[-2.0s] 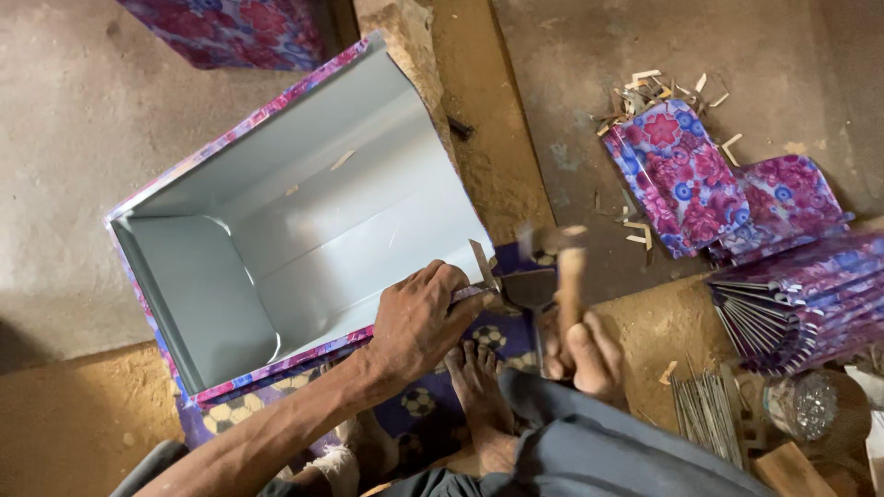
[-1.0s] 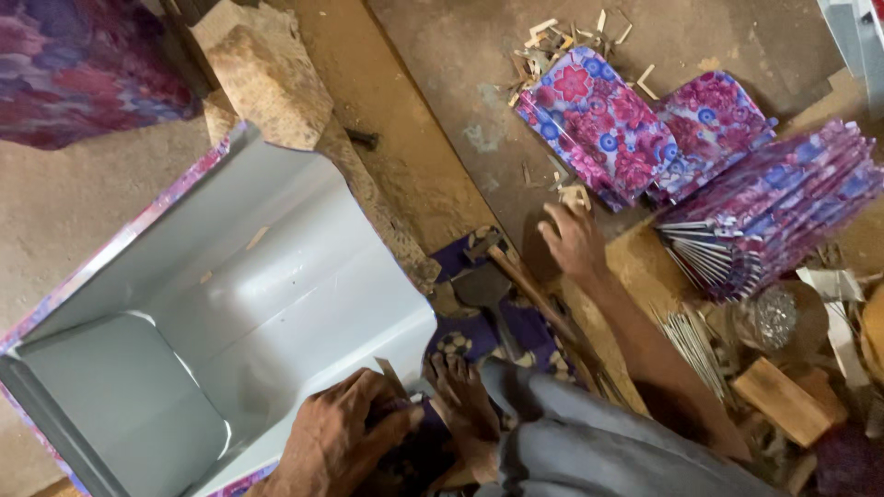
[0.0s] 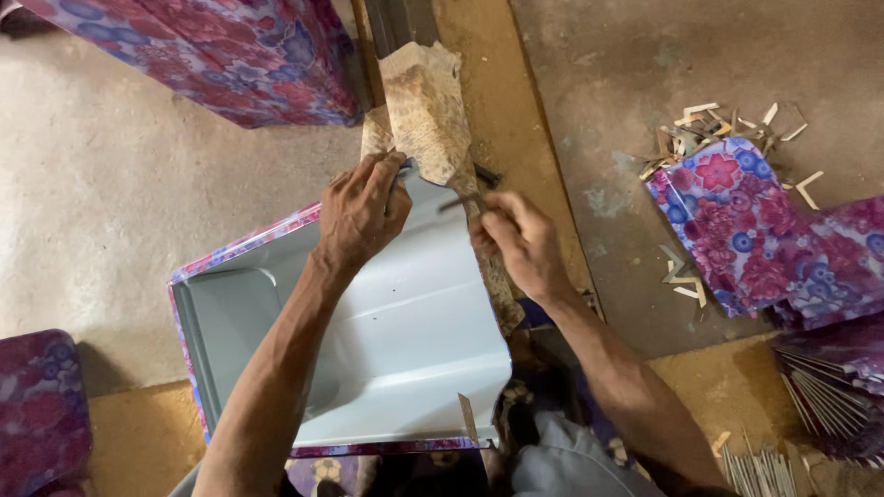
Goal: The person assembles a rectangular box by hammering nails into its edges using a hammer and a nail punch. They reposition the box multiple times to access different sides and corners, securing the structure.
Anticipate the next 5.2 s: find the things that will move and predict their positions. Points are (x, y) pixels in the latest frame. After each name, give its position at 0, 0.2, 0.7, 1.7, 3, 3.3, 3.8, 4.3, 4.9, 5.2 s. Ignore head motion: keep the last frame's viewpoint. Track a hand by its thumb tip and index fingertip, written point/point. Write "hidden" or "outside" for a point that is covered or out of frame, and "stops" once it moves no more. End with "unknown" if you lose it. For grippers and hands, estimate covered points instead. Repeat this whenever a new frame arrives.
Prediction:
floral sheet-metal box with grey interior: (348, 324) (348, 328) (346, 321) (335, 320) (332, 306) (330, 310) (327, 303) (328, 309) (322, 308) (318, 310)
wooden-handled hammer: hidden hidden hidden (615, 348) (511, 240) (509, 247) (625, 319) stops
floral sheet-metal end panel: (729, 224) (729, 224) (729, 224) (729, 224) (729, 224) (729, 224) (729, 224) (730, 233) (493, 290) (484, 290)
L-shaped metal corner bracket: (467, 199) (442, 181) (438, 170) (444, 169) (435, 160) (435, 164) (411, 163) (424, 169) (440, 140) (442, 133)
left hand: (392, 185)/(396, 156) (392, 189)/(398, 155) (410, 181)/(398, 158) (416, 188)/(394, 183) (417, 163)/(406, 152) (422, 165)/(406, 159) (400, 157)/(389, 162) (419, 166)/(399, 157) (436, 145)/(415, 141) (442, 140)/(418, 136)
right hand: (492, 219)/(483, 208) (458, 198)/(450, 196) (452, 189)/(445, 188) (611, 358)/(622, 336) (524, 302)/(537, 260) (528, 311)/(537, 271) (651, 303)/(670, 286) (703, 249)/(730, 231) (472, 292)/(485, 246) (459, 280)/(473, 233)

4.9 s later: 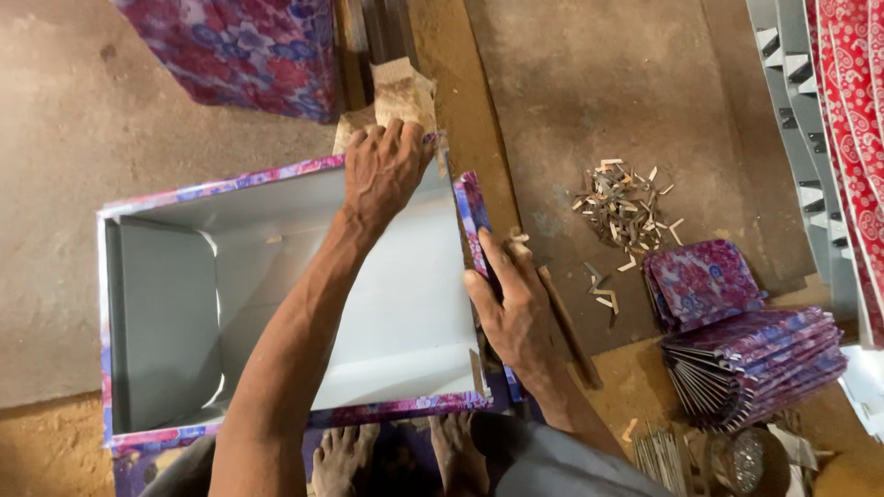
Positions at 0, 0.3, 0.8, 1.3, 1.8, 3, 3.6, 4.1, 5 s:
floral sheet-metal box with grey interior: (290, 297) (288, 298) (287, 299) (291, 301) (294, 295) (281, 278) (284, 274) (281, 274) (273, 248)
floral sheet-metal end panel: (488, 276) (480, 275) (476, 273) (474, 262) (478, 260) (445, 214) (441, 218) (441, 223) (430, 185)
left hand: (430, 149)/(412, 142) (439, 145)/(416, 138) (442, 146)/(419, 138) (432, 158)/(417, 147) (449, 254)/(438, 217) (480, 289)/(471, 326) (469, 296)/(456, 336) (469, 301)/(460, 337) (449, 236)/(438, 273)
right hand: (468, 278)/(485, 236) (460, 264)/(476, 223) (461, 265)/(474, 227) (455, 235)/(468, 202) (479, 313)/(488, 249) (511, 334)/(509, 311) (478, 375)/(480, 375) (455, 393)/(487, 335) (541, 312)/(550, 307)

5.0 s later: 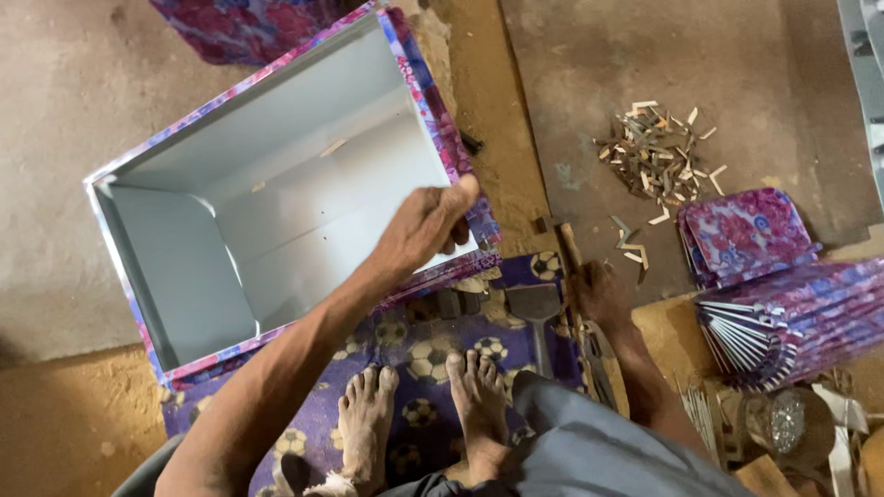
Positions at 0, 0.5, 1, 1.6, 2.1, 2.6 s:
wooden-handled hammer: (576, 280) (622, 287) (604, 307) (459, 343) (482, 357) (595, 269)
left hand: (461, 182)/(453, 224) (492, 148)/(461, 169) (490, 147)/(472, 165) (490, 145)/(474, 166) (508, 144)/(475, 164) (510, 138)/(478, 162)
right hand: (566, 266)/(576, 261) (621, 265)/(634, 259) (604, 251)/(611, 241) (489, 368)/(490, 326) (523, 352)/(518, 318) (609, 309)/(591, 305)

